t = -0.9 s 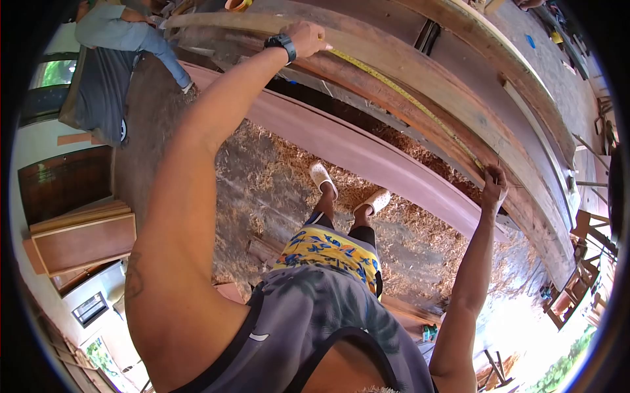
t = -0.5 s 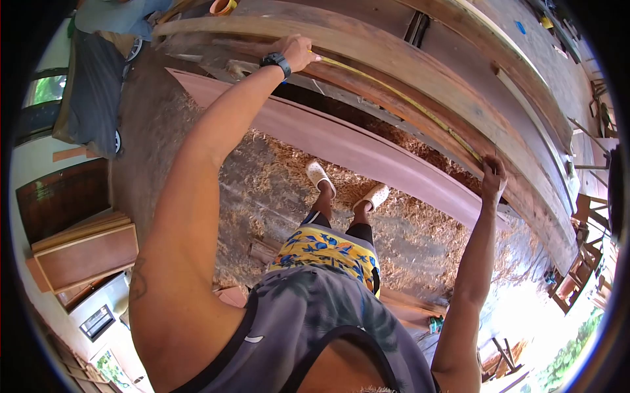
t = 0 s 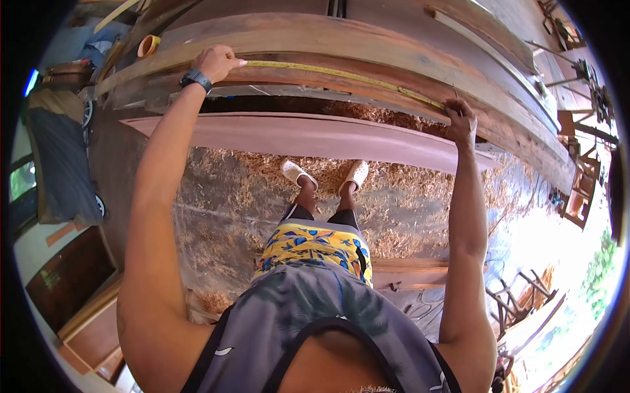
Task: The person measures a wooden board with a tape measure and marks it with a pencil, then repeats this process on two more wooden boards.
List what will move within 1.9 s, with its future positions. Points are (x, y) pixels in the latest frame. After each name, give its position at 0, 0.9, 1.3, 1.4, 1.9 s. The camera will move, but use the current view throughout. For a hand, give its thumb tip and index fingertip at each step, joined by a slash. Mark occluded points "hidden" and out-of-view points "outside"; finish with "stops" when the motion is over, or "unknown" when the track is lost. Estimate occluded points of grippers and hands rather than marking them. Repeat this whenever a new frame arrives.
right hand: (447, 107)/(447, 101) (442, 86)/(430, 78) (389, 81)/(381, 82) stops

